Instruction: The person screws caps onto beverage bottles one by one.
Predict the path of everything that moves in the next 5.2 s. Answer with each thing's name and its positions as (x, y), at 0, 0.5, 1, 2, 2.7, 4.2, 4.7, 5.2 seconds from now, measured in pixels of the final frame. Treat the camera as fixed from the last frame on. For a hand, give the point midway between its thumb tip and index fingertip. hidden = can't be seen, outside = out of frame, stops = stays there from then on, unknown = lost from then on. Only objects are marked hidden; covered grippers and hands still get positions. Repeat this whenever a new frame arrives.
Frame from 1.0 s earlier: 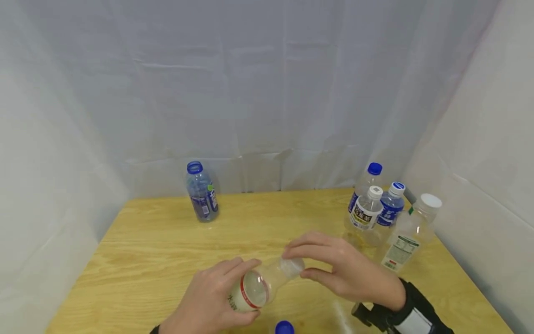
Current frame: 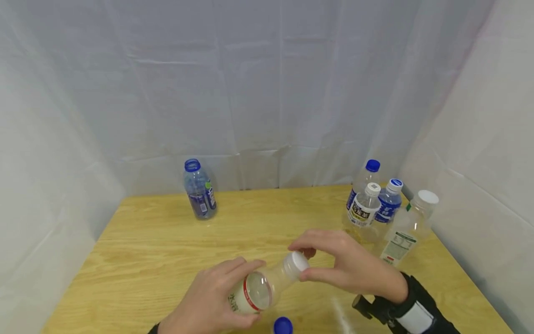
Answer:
clear bottle with red-striped cream label: (260, 289) (261, 295) (262, 292) (265, 285) (265, 283) (304, 203) (324, 203) (336, 204)
white bottle cap: (297, 263) (294, 271) (299, 269) (304, 267) (300, 262) (311, 180) (331, 181) (342, 182)
left hand: (257, 286) (259, 291) (259, 289) (262, 283) (262, 280) (298, 199) (318, 199) (328, 202)
right hand: (286, 261) (285, 267) (282, 265) (288, 265) (282, 257) (308, 288) (314, 299) (317, 301)

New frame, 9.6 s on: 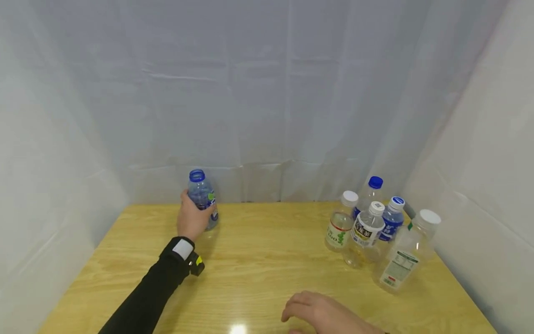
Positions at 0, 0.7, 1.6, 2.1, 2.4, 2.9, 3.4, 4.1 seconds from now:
blue wide-mouth bottle: (203, 200) (204, 202) (226, 240) (236, 255) (239, 260) (241, 261) (244, 261) (248, 269)
blue bottle cap: outside outside outside outside outside outside outside (293, 274)
left hand: (194, 195) (198, 198) (223, 233) (234, 249) (236, 254) (238, 257) (239, 258) (243, 265)
right hand: (277, 320) (270, 323) (265, 333) outside outside outside outside (277, 272)

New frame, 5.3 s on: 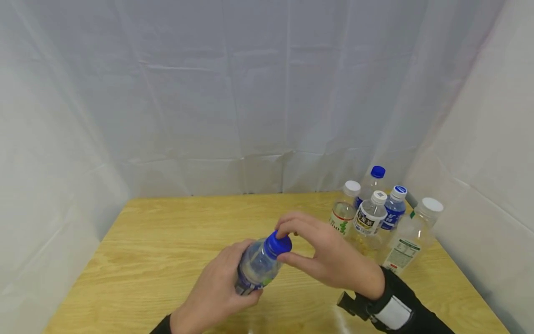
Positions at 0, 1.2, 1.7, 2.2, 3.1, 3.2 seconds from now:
blue wide-mouth bottle: (258, 266) (264, 283) (268, 278) (268, 278) (287, 266) (299, 263)
blue bottle cap: (279, 244) (289, 261) (291, 257) (294, 262) (315, 244) (324, 239)
left hand: (253, 263) (260, 279) (261, 275) (260, 274) (274, 264) (273, 263)
right hand: (272, 246) (276, 263) (277, 253) (278, 262) (298, 243) (307, 237)

